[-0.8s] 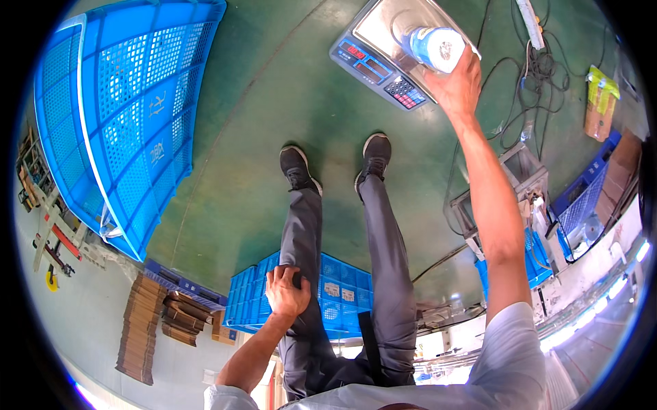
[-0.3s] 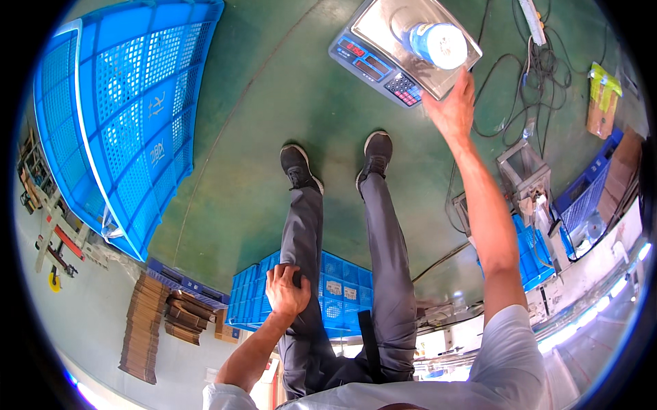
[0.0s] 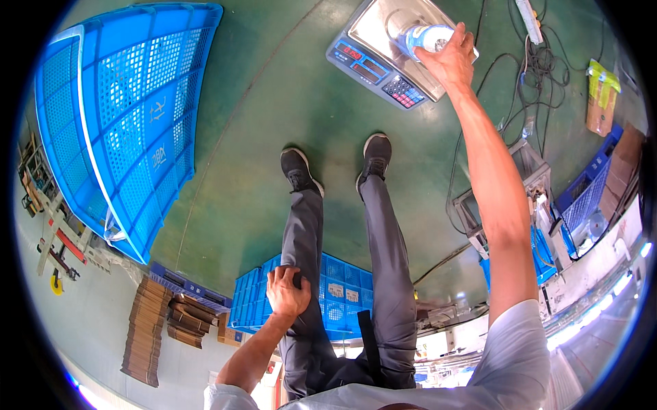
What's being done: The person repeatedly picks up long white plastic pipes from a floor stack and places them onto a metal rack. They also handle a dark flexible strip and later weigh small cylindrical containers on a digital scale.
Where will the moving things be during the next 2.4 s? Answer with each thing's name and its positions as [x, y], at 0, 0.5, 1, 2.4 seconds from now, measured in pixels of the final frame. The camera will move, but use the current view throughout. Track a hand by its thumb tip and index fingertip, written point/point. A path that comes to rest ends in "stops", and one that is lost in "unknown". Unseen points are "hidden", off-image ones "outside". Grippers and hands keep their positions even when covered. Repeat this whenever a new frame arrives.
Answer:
small blue-labeled cylindrical container with white top: [427, 41] [422, 72] [354, 204] [370, 182]
left hand: [302, 279]/[297, 272] [300, 280]/[296, 271] [298, 279]/[295, 271] [366, 202]/[384, 151]
right hand: [419, 50]/[464, 25] [417, 91]/[457, 61] [359, 221]/[375, 181] [383, 187]/[377, 148]

